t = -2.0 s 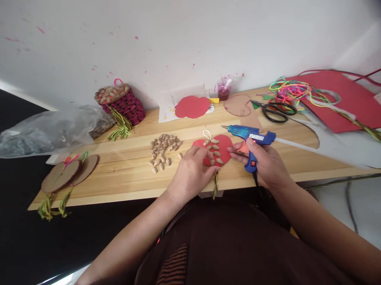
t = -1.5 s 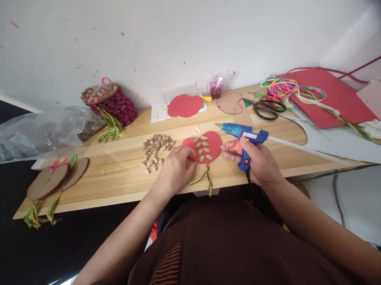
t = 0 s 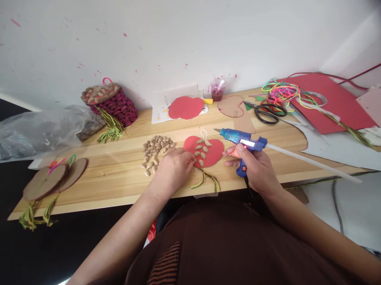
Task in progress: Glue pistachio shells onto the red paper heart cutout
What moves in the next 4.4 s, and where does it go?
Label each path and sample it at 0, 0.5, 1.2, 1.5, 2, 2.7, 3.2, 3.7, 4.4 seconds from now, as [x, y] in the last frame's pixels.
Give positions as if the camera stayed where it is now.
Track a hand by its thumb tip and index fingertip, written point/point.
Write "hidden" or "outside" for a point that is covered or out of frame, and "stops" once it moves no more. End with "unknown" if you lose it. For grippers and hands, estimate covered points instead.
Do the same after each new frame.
blue hot glue gun: [243, 142] [246, 144] [249, 176] [248, 181] [249, 182] [249, 180] [249, 178] [248, 177] [245, 183]
pistachio shell: [194, 160] [193, 161] [184, 166] [183, 172] [183, 173] [183, 174] [183, 172] [184, 171] [182, 167]
left hand: [192, 160]/[194, 162] [190, 161]/[193, 161] [188, 165]/[191, 162] [188, 169]/[190, 166] [188, 170]/[191, 167] [188, 170]/[191, 167] [187, 170]/[191, 166] [188, 168]/[191, 165] [186, 166]/[188, 160]
right hand: [238, 145]/[230, 150] [240, 148]/[233, 154] [241, 185]/[229, 194] [239, 191]/[236, 207] [237, 191]/[233, 206] [239, 191]/[231, 205] [239, 188]/[231, 202] [237, 185]/[237, 206] [235, 193]/[228, 204]

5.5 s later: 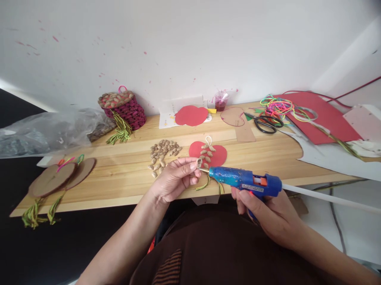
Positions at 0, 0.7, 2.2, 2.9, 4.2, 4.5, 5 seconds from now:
blue hot glue gun: [248, 181] [248, 181] [238, 142] [238, 143] [236, 143] stops
right hand: [239, 190]/[239, 205] [239, 189]/[241, 204] [238, 140]/[229, 148] [236, 141]/[229, 149] [234, 141]/[228, 150] stops

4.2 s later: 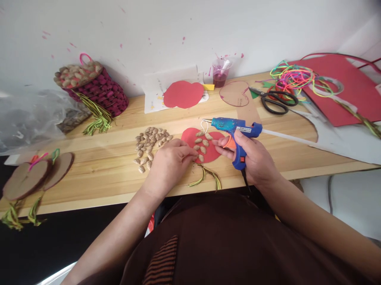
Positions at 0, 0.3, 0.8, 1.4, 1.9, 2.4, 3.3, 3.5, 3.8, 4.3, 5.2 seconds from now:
blue hot glue gun: [238, 131] [237, 130] [236, 130] [234, 132] [235, 133] [236, 132] [237, 132] [245, 130] [248, 130] stops
left hand: [194, 154]/[199, 155] [194, 154]/[198, 155] [193, 154]/[198, 156] [193, 153]/[198, 155] [185, 156]/[195, 155] [195, 157]/[198, 156] [191, 153]/[198, 155] [186, 154]/[196, 147] [192, 161]/[203, 153] [199, 168]/[214, 157] [205, 171]/[213, 156]
right hand: [236, 129]/[228, 139] [234, 129]/[227, 139] [233, 130]/[226, 140] [231, 131]/[225, 141] [233, 131]/[225, 142] [233, 130]/[226, 141] [233, 129]/[225, 139] [241, 126]/[231, 138] [245, 125]/[235, 137] [248, 127]/[236, 139] [246, 129]/[235, 139]

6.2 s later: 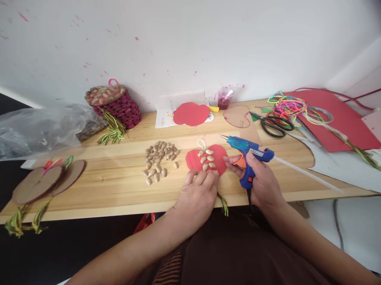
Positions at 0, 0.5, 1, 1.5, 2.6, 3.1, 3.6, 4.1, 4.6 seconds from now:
left hand: [212, 185]/[217, 171] [209, 184]/[218, 173] [198, 181]/[212, 174] [211, 186]/[218, 174] stops

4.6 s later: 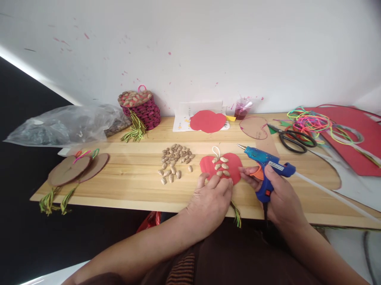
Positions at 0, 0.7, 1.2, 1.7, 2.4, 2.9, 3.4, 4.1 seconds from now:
left hand: [226, 193]/[232, 180] [225, 192]/[231, 181] [225, 193]/[231, 180] [224, 193]/[231, 181] [217, 195]/[229, 185] [222, 218]/[227, 208] [227, 221]/[243, 209] [226, 229]/[243, 227]

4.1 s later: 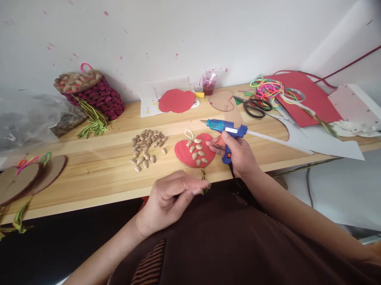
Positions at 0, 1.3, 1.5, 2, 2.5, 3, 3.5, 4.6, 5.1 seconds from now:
left hand: [197, 193]/[210, 186] [204, 192]/[212, 194] [204, 196]/[208, 200] [205, 189]/[210, 187] [211, 205]/[215, 205] [201, 193]/[212, 186] [189, 176]/[191, 171] [174, 158]/[182, 146] [120, 158]/[126, 154]
right hand: [223, 131]/[218, 139] [222, 131]/[216, 140] [222, 131]/[216, 139] [221, 131]/[216, 141] [222, 132]/[216, 141] [222, 132]/[216, 140] [228, 131]/[221, 137] [225, 134]/[221, 138] [232, 126]/[222, 136]

